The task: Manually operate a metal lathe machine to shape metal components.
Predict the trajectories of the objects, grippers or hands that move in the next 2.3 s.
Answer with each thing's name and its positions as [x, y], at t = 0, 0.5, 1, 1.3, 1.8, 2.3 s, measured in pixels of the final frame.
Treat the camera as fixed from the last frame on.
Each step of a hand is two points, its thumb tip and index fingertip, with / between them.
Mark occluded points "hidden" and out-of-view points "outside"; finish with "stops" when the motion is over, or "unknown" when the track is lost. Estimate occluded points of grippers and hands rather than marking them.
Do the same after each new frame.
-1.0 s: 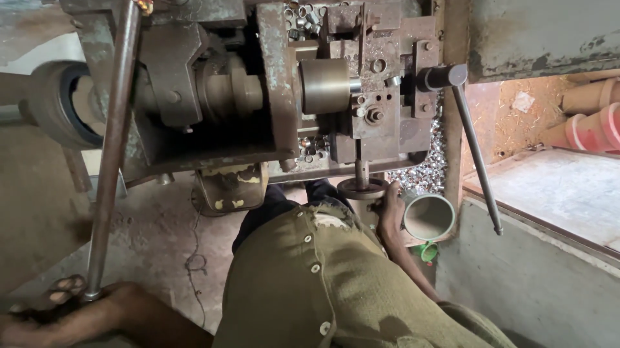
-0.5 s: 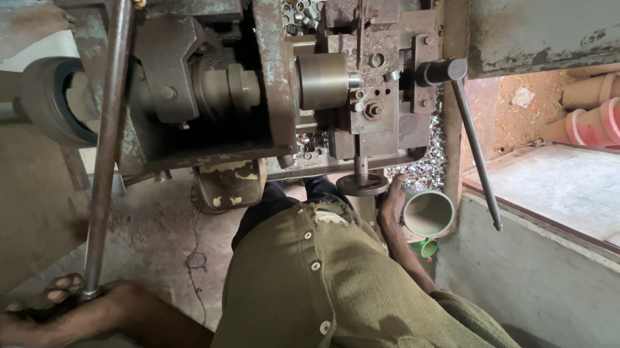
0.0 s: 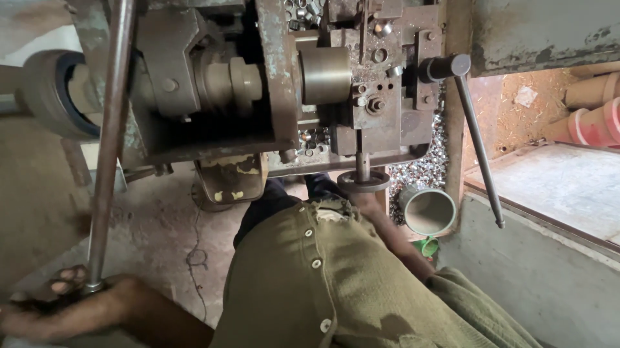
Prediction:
long steel lathe lever: [109, 143] [125, 146] [111, 143] stops
left hand: [43, 314]/[7, 303] [90, 288]/[45, 310] [45, 321]/[2, 303] [51, 321]/[5, 304] [50, 319]/[6, 304] [42, 321]/[3, 307]
right hand: [357, 190]/[351, 182] [354, 186]/[343, 182] [371, 190]/[367, 182] [383, 187]/[368, 193] [407, 172]/[377, 182] [339, 189]/[341, 185]

